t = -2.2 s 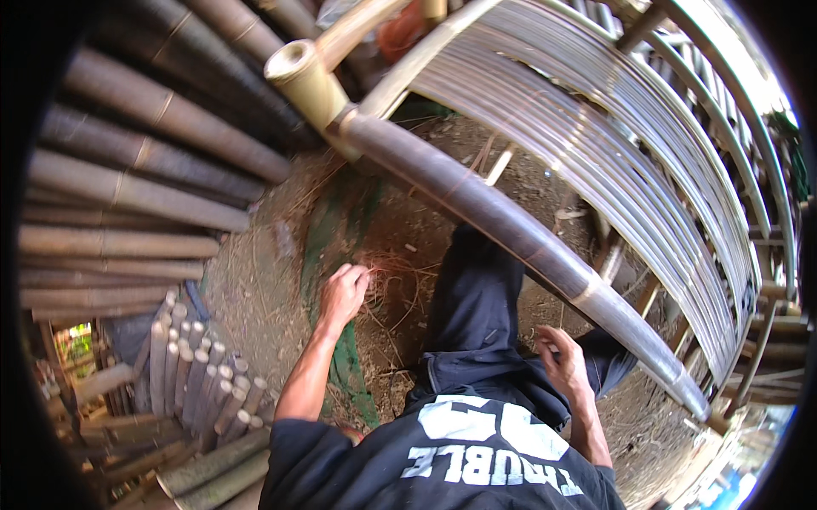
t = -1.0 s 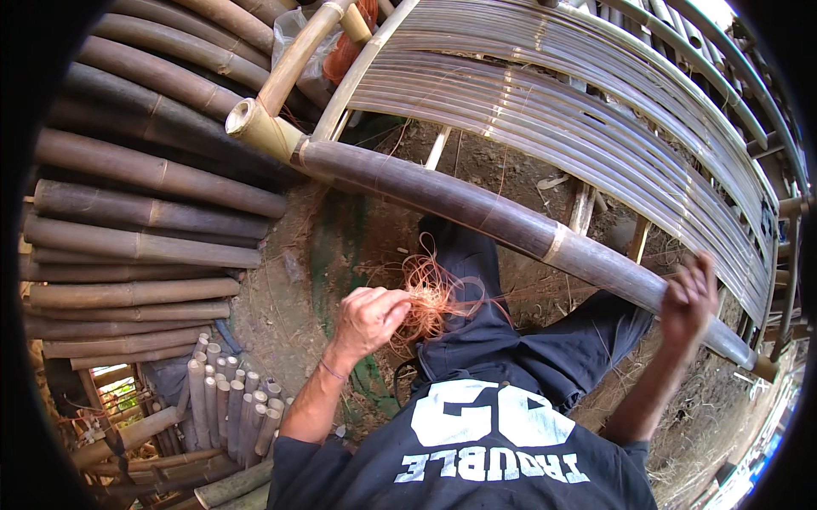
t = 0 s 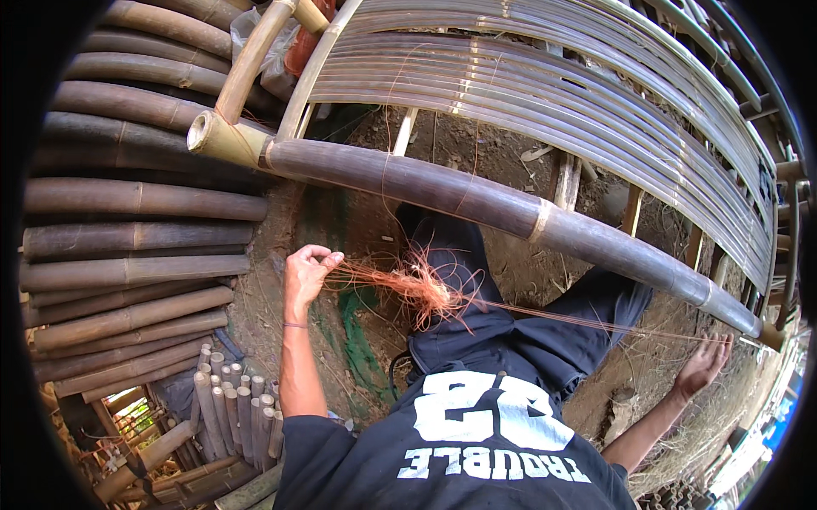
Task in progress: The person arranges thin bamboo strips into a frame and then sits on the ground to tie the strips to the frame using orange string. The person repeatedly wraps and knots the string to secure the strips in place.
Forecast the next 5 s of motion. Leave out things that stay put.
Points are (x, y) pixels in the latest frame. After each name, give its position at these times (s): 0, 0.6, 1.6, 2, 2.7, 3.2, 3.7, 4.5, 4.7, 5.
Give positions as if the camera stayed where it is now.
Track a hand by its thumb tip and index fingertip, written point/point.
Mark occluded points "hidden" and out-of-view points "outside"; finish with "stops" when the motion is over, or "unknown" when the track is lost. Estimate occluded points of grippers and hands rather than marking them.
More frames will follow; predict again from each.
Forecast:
tangled bundle of orange string: (424, 289) (435, 285) (459, 247) (447, 226) (454, 272) (477, 325) (485, 349) (533, 310) (554, 336) (579, 322)
left hand: (342, 259)/(332, 256) (264, 221)/(252, 207) (566, 306)/(582, 264) (455, 250)/(454, 245) (499, 314)/(499, 306) (461, 328)/(462, 318) (471, 334)/(477, 331) (520, 338)/(517, 291) (513, 318)/(532, 310) (528, 259)/(528, 262)
right hand: (723, 346)/(730, 330) (682, 353)/(691, 341) unknown

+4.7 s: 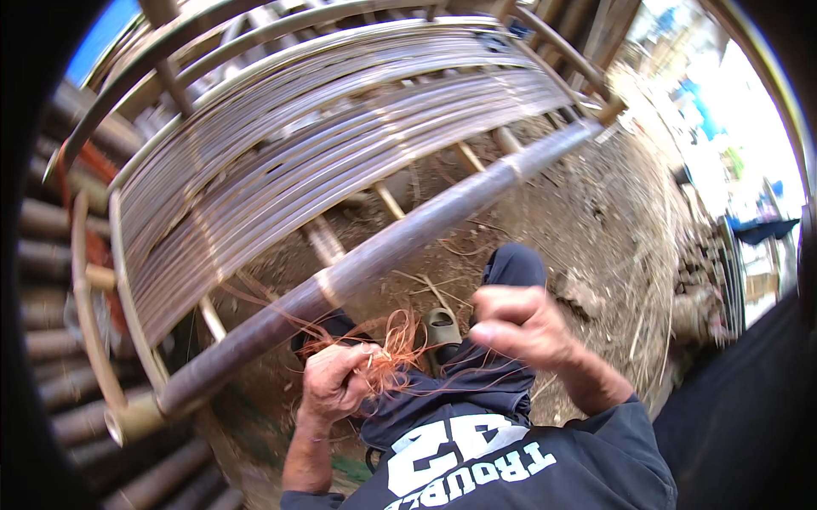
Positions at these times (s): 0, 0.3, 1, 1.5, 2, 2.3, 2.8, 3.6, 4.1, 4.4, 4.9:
tangled bundle of orange string: (389, 357) (384, 338) (231, 233) (349, 239) (330, 244) (336, 244) (373, 252) (529, 266) (549, 272) (557, 275) (431, 308)
left hand: (367, 369)/(372, 352) (333, 328)/(339, 327) (221, 235)/(224, 240) (345, 217)/(348, 232) (336, 238)/(321, 245) (344, 232)/(328, 243) (380, 240)/(365, 236) (550, 275)/(544, 273) (549, 311)/(541, 306) (517, 341)/(511, 333) (369, 341)/(362, 335)
right hand: (473, 336)/(493, 345) (675, 257)/(673, 281) (716, 227)/(722, 236) (665, 109)/(662, 111) (614, 79)/(611, 79) (623, 119)/(624, 120) (583, 161)/(582, 164) (488, 203)/(471, 229) (518, 118)/(505, 129) (618, 85)/(609, 77) (671, 180)/(667, 177)

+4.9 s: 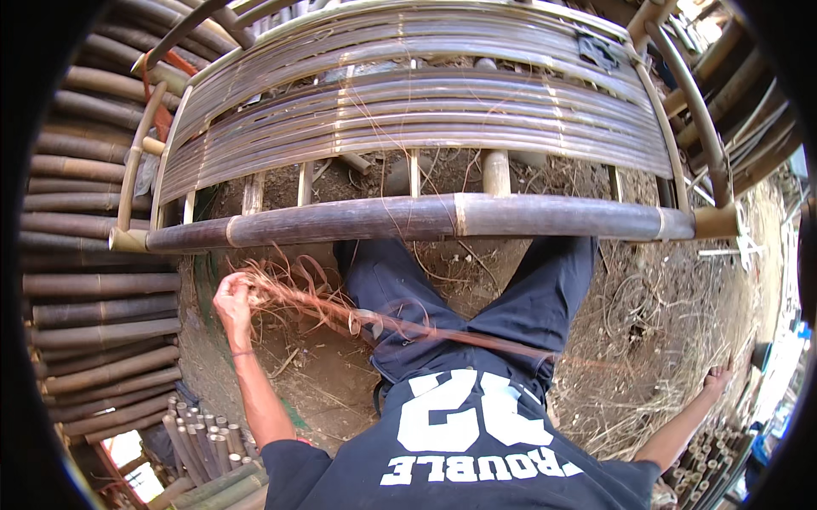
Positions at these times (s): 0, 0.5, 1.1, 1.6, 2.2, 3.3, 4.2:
tangled bundle of orange string: (291, 293) (244, 245) (198, 210) (224, 229) (288, 249) (374, 305) (464, 281)
left hand: (232, 282)/(233, 275) (177, 224)/(179, 217) (106, 179)/(111, 176) (136, 182)/(134, 179) (250, 235)/(243, 213) (334, 284)/(327, 296) (449, 294)/(454, 285)
right hand: (714, 356)/(713, 348) (481, 323)/(476, 319) (529, 333)/(521, 337) (655, 354)/(656, 356) (556, 337)/(564, 317) (649, 289)/(649, 301) (485, 318)/(489, 319)

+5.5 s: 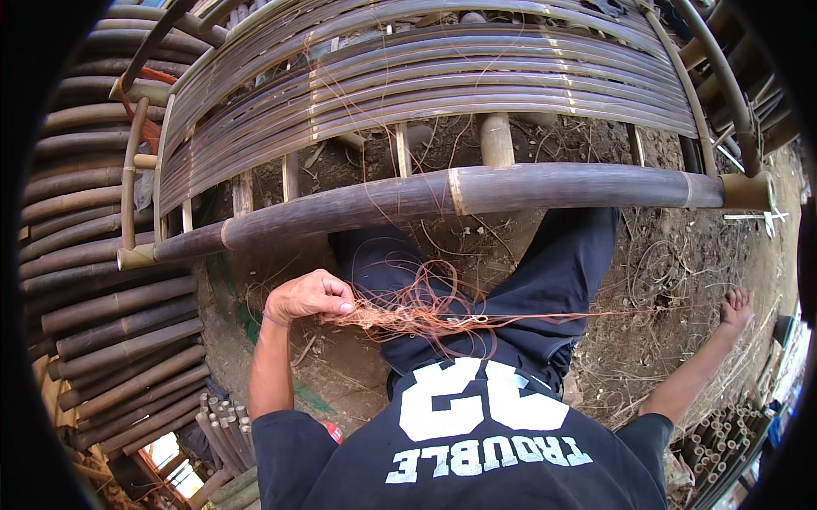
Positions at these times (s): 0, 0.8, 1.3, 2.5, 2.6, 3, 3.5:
tangled bundle of orange string: (406, 314) (286, 256) hidden hidden hidden hidden hidden
left hand: (352, 309)/(346, 317) (266, 241)/(262, 252) (275, 224)/(255, 202) (567, 258)/(563, 237) (532, 267)/(526, 247) (509, 268)/(503, 252) (249, 268)/(233, 261)
right hand: (750, 286)/(744, 297) (755, 318)/(748, 328) unknown

